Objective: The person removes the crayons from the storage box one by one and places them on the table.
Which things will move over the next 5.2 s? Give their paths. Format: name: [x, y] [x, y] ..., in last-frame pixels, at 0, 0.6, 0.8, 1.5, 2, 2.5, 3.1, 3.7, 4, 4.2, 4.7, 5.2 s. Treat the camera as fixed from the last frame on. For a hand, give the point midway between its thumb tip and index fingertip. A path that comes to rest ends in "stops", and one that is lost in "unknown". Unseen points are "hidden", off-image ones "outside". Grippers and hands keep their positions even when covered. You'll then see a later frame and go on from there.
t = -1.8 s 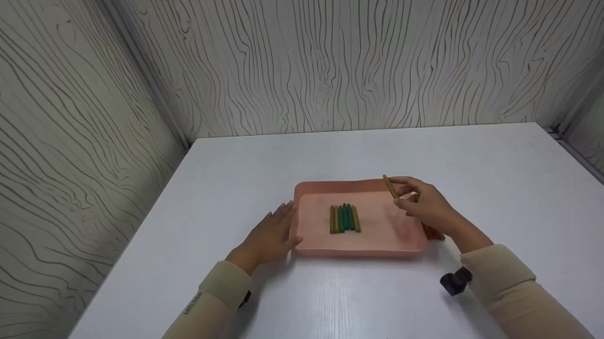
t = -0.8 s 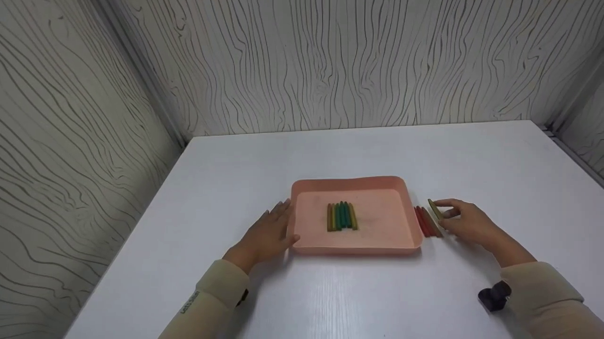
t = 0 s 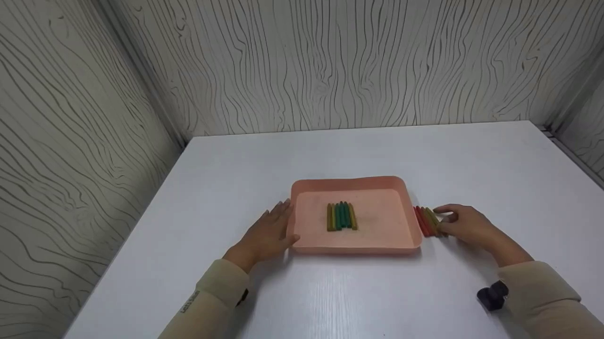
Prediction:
right hand: [444, 228] [447, 214] [449, 206] [434, 183] [406, 181] [381, 194] [366, 206] [362, 215] [363, 219] stops

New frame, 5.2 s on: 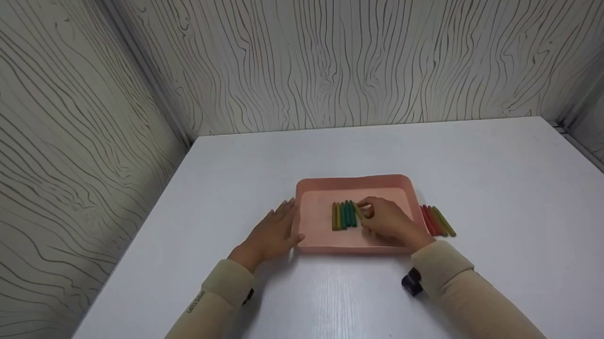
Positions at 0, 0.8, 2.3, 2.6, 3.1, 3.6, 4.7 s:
yellow crayon: [360, 212] [367, 202] [446, 206] [448, 212] [446, 219] stops
right hand: [367, 222] [372, 207] [450, 211] [452, 218] [455, 226] [455, 222] [457, 185]

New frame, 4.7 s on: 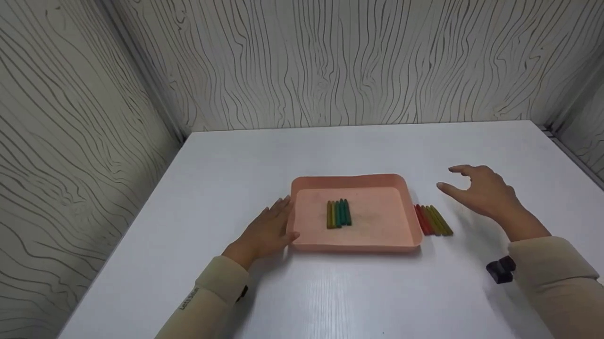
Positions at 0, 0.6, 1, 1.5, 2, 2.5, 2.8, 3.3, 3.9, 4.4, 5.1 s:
dark teal-green crayon: [348, 212] [348, 212] [348, 212] [348, 212] [348, 212] [348, 212] [348, 212] [347, 210] [348, 209] [349, 202] [376, 181]
right hand: [450, 185] [417, 176] [396, 182] [375, 196] [364, 204] [357, 212] [358, 215] [355, 220] [354, 221] [354, 214] [386, 193]

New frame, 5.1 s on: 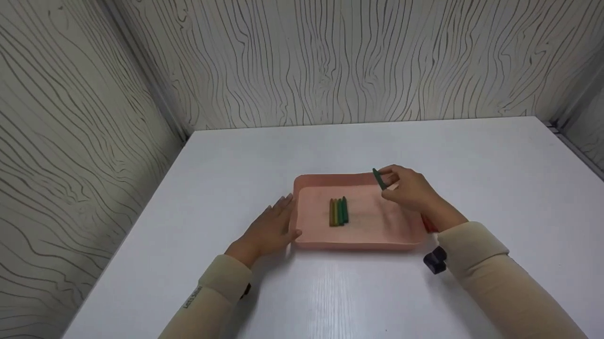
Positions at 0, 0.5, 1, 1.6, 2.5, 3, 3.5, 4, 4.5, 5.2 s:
dark teal-green crayon: [379, 179] [415, 179] [440, 192] [448, 210] [450, 217] stops
right hand: [389, 190] [423, 191] [448, 204] [455, 221] [458, 210] [466, 193] [458, 175] [429, 169] [395, 175] [365, 196]

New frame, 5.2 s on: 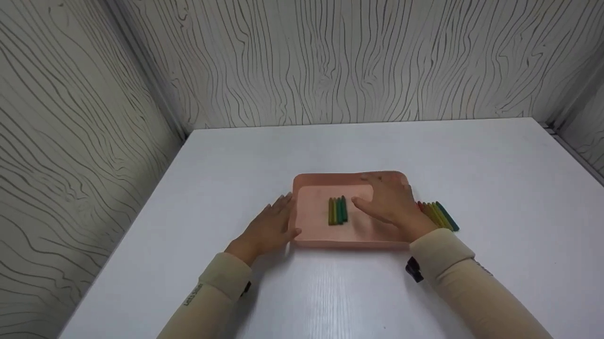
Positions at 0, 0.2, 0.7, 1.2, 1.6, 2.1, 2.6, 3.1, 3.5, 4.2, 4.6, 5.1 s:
teal crayon: [344, 208] [344, 208] [344, 208] [344, 208] [343, 207] [345, 207] [345, 202] [358, 187] [383, 180] [436, 190] [446, 199] [449, 207]
right hand: [364, 195] [360, 199] [354, 208] [354, 213] [353, 218] [352, 219] [354, 216] [366, 201] [392, 192] [442, 202] [453, 210] [458, 219]

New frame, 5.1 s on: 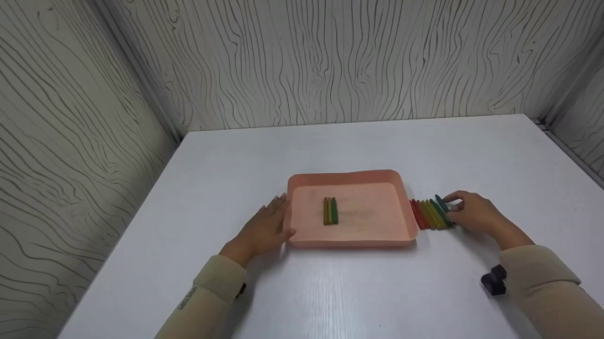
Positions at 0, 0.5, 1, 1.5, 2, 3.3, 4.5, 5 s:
right hand: [452, 216] [452, 218] [459, 198] [456, 184] [425, 175] [350, 199] [343, 217] [338, 220]

